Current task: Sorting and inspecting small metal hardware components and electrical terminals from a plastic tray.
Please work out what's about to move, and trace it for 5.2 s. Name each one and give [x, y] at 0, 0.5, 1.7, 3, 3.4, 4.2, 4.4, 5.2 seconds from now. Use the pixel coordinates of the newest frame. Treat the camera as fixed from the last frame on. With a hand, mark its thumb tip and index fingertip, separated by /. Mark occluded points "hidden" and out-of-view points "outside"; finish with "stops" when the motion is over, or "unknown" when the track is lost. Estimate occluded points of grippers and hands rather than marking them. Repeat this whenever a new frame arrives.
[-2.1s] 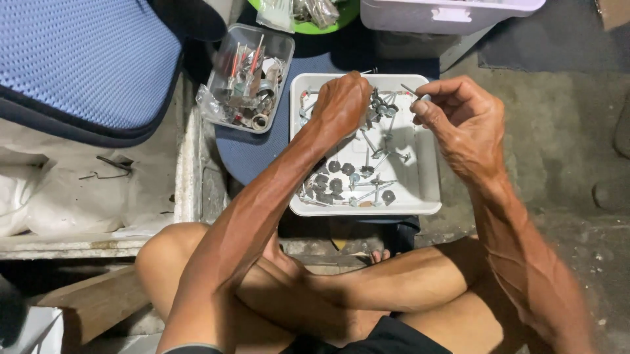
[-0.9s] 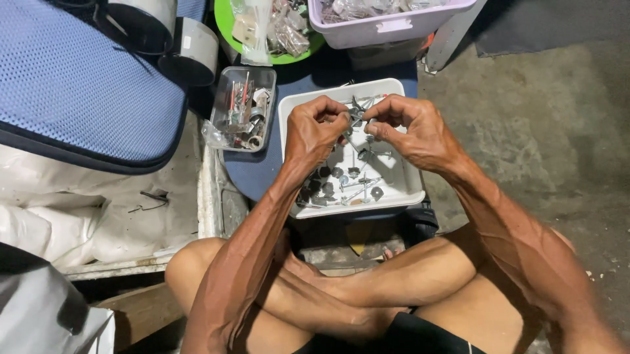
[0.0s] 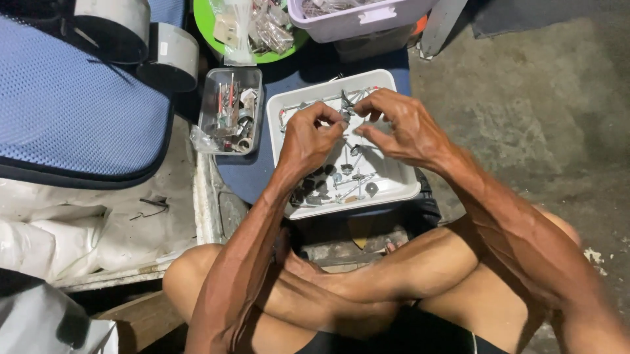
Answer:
metal roofing nail: hidden [348, 132] [355, 131] [342, 127] [378, 92] [373, 95] [360, 116] [357, 116]
left hand: [343, 127]/[342, 122] [345, 122]/[347, 119] [344, 124]/[350, 119] [345, 127]/[345, 131] [335, 119]/[337, 114] [325, 108]/[320, 104] [321, 102]/[321, 102] [349, 117]/[354, 116]
right hand: [361, 127]/[357, 116] [348, 127]/[349, 122] [357, 138]/[358, 127] [351, 128]/[344, 125] [380, 98]/[378, 96] [374, 106]/[371, 103] [370, 119]/[365, 117] [366, 123]/[364, 113]

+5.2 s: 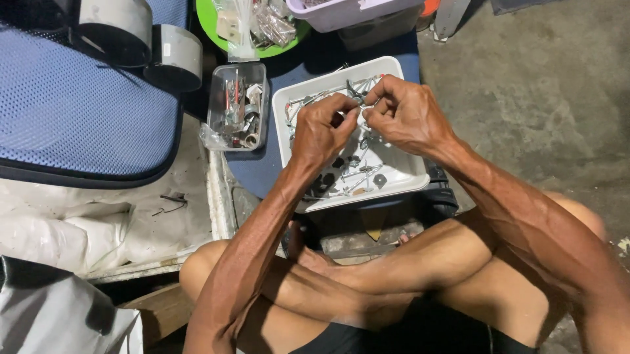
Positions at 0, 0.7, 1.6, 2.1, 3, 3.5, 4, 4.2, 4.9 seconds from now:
metal roofing nail: [362, 107] [370, 82] hidden hidden hidden hidden hidden hidden hidden
metal roofing nail: hidden hidden [347, 118] [358, 106] hidden hidden hidden hidden hidden
metal roofing nail: hidden hidden hidden hidden [365, 151] [360, 124] [360, 105] [367, 114] [358, 122]
left hand: [354, 109]/[360, 107] [347, 115]/[347, 104] [332, 108]/[336, 109] [347, 109]/[352, 108] [325, 140]/[315, 146] [331, 133]/[329, 129] [349, 121]/[357, 117] [351, 128]/[356, 123] [355, 129]/[354, 122]
right hand: [372, 114]/[370, 103] [377, 97]/[371, 92] [360, 125]/[355, 125] [368, 116]/[358, 103] [372, 149]/[372, 147] [371, 128]/[362, 127] [369, 110]/[359, 100] [369, 119]/[363, 109] [359, 120]/[365, 114]

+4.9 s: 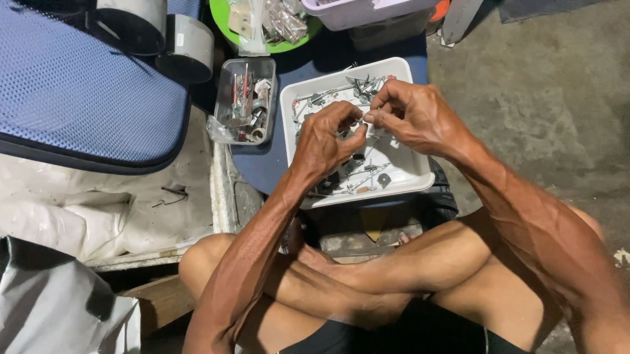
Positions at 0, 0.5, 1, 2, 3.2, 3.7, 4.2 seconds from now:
black rubber washer: hidden hidden hidden hidden [345, 121] [355, 124] [360, 123]
left hand: [363, 127]/[362, 120] [353, 155]/[357, 153] [350, 140]/[351, 138] [360, 167]/[364, 162] [347, 128]/[346, 120] [353, 129]/[350, 123] [358, 127]/[357, 121]
right hand: [368, 118]/[374, 112] [397, 137]/[391, 128] [367, 143]/[362, 132] [407, 151]/[399, 143] [385, 126]/[380, 121] [378, 132]/[373, 128] [379, 137]/[372, 136]

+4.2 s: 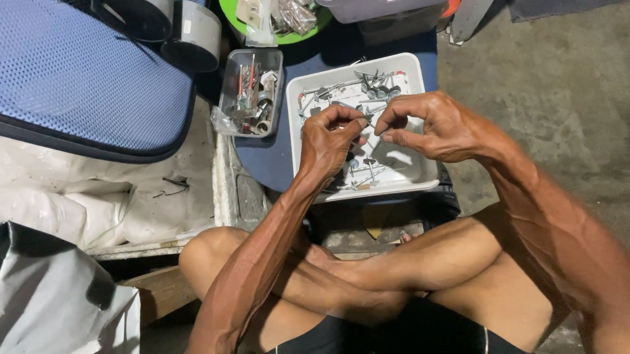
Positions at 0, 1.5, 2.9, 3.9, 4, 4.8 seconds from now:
metal roofing nail: [376, 129] [381, 116] [371, 113] hidden hidden hidden
metal roofing nail: hidden hidden hidden [375, 150] [375, 150] [361, 138]
left hand: [366, 123]/[364, 117] [325, 107]/[325, 93] [354, 119]/[358, 115] [327, 139]/[334, 132] [326, 146]/[333, 139] [333, 122]/[336, 119]
right hand: [386, 134]/[379, 132] [383, 118]/[380, 115] [377, 124]/[368, 107] [382, 126]/[375, 122] [382, 141]/[376, 138] [365, 137]/[363, 137]

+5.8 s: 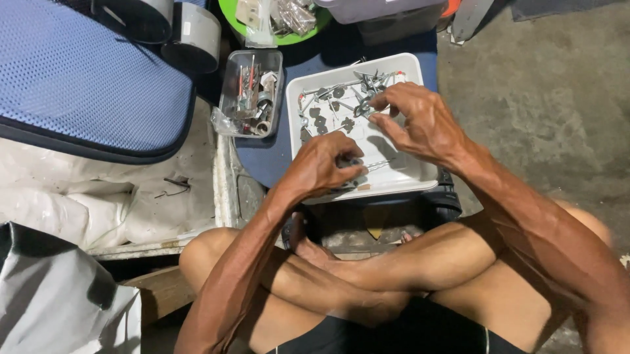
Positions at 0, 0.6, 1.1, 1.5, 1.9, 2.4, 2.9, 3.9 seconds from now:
metal roofing nail: hidden hidden hidden hidden [377, 117] [360, 115] [370, 119] [355, 126]
left hand: [356, 165]/[361, 158] [323, 137]/[328, 132] [319, 113]/[333, 106] [325, 112]/[331, 106] [325, 122]/[327, 120] [354, 109]/[353, 107] [311, 142]/[321, 137] [334, 121]/[335, 113]
right hand: [373, 115]/[372, 110] [382, 119]/[373, 116] [376, 130]/[371, 120] [383, 119]/[383, 119] [381, 118]/[382, 118] [364, 122]/[359, 106] [370, 127]/[372, 121] [370, 136]/[372, 135]

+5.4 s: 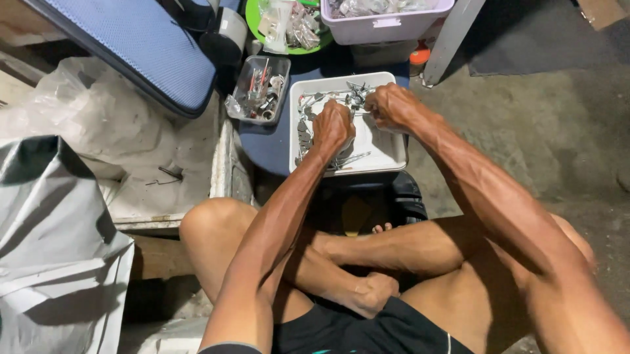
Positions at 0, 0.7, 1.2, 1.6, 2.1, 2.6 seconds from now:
metal roofing nail: hidden [358, 96] [374, 84] [366, 79] hidden hidden
left hand: [345, 125]/[344, 127] [351, 93]/[349, 93] [379, 81]/[367, 88] [371, 77]/[365, 78] [300, 74]/[295, 89] [338, 57]/[322, 69]
right hand: [381, 123]/[372, 116] [363, 99]/[364, 98] [379, 86]/[380, 91] [371, 84]/[370, 86] [459, 84]/[459, 80] [406, 48]/[408, 55]

